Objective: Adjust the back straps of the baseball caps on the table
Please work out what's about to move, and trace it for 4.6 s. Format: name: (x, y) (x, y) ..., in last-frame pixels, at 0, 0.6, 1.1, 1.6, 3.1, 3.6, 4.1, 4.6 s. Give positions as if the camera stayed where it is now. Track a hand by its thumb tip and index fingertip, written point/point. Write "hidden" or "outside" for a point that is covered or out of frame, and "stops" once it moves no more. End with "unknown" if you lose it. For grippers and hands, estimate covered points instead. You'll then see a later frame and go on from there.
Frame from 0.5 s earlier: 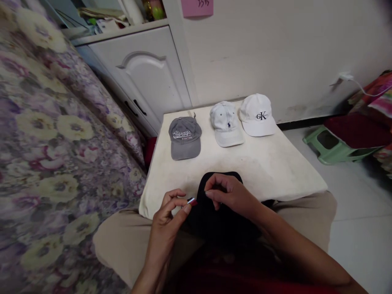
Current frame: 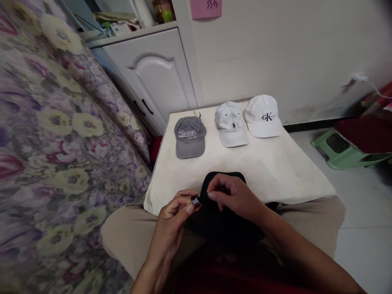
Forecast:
left hand: (195, 205)/(193, 209) (195, 204)/(193, 207) (196, 204)/(195, 208) (200, 203)/(199, 207) (223, 199)/(221, 205) (217, 207)/(222, 194) (221, 201)/(223, 197) (219, 204)/(223, 197)
right hand: (208, 196)/(211, 195) (207, 198)/(210, 201) (208, 201)/(213, 204) (213, 203)/(214, 206) (231, 205)/(235, 206) (235, 203)/(239, 206) (233, 199)/(233, 202) (229, 199)/(230, 196)

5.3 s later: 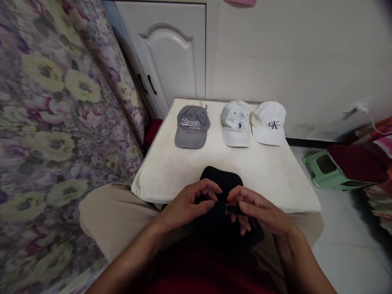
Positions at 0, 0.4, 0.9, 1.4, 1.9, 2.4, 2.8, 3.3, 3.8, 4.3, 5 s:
dark navy baseball cap: (224, 212) (226, 212) (226, 211) (224, 211) (223, 209) (223, 209) (224, 210) (224, 208) (223, 208) (223, 208) (230, 207)
left hand: (217, 205)/(221, 195) (221, 205)/(223, 197) (218, 202)/(223, 195) (217, 208)/(215, 212) (220, 207)/(214, 210) (221, 212)/(214, 209) (219, 210)/(214, 212) (215, 208)/(219, 210) (211, 203)/(217, 207) (217, 207)/(215, 208) (219, 209)/(216, 212)
right hand: (237, 204)/(230, 203) (237, 207)/(239, 214) (236, 206)/(238, 214) (238, 205)/(237, 203) (239, 198)/(236, 200) (236, 204)/(235, 203) (228, 210)/(226, 205) (227, 211)/(227, 211) (226, 208)/(230, 210) (230, 213)/(228, 207) (242, 204)/(243, 205)

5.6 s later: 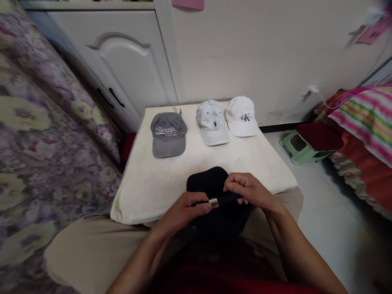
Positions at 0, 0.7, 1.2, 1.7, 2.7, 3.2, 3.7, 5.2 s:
dark navy baseball cap: (216, 206) (218, 186) (211, 201) (208, 198) (205, 181) (205, 183) (206, 184) (210, 185)
left hand: (214, 206)/(205, 214) (217, 193)/(211, 200) (208, 183)/(206, 189) (200, 180)/(204, 185) (205, 179)/(201, 184) (201, 169)/(204, 176) (204, 180)/(203, 180) (207, 185)/(211, 178)

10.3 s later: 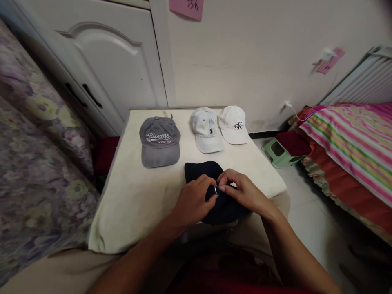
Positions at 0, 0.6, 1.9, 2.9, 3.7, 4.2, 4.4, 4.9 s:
left hand: (212, 196)/(216, 188) (212, 196)/(216, 189) (213, 197)/(220, 191) (213, 199)/(220, 193) (214, 199)/(219, 190) (212, 196)/(215, 195) stops
right hand: (224, 187)/(223, 189) (225, 189)/(220, 185) (221, 192)/(221, 191) (220, 194)/(223, 195) (228, 195)/(229, 197) (224, 197)/(223, 197) (222, 197)/(223, 197) (220, 197)/(221, 198)

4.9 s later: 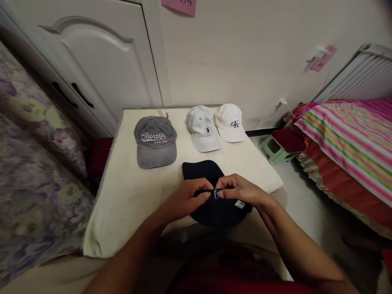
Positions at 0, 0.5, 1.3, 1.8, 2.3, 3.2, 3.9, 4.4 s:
dark navy baseball cap: (215, 196) (214, 196) (210, 196) (209, 195) (210, 197) (223, 248) (208, 216) (203, 207)
left hand: (210, 195)/(213, 196) (209, 194)/(209, 197) (213, 193)/(209, 201) (215, 195)/(204, 205) (203, 192)/(191, 200) (180, 211)/(186, 209) (179, 188)/(185, 185) (177, 177)/(177, 180)
right hand: (218, 196)/(219, 197) (224, 196)/(226, 197) (226, 195)/(229, 198) (228, 195)/(230, 197) (233, 186)/(236, 188) (258, 181)/(240, 183) (235, 170)/(224, 173) (224, 173)/(212, 170)

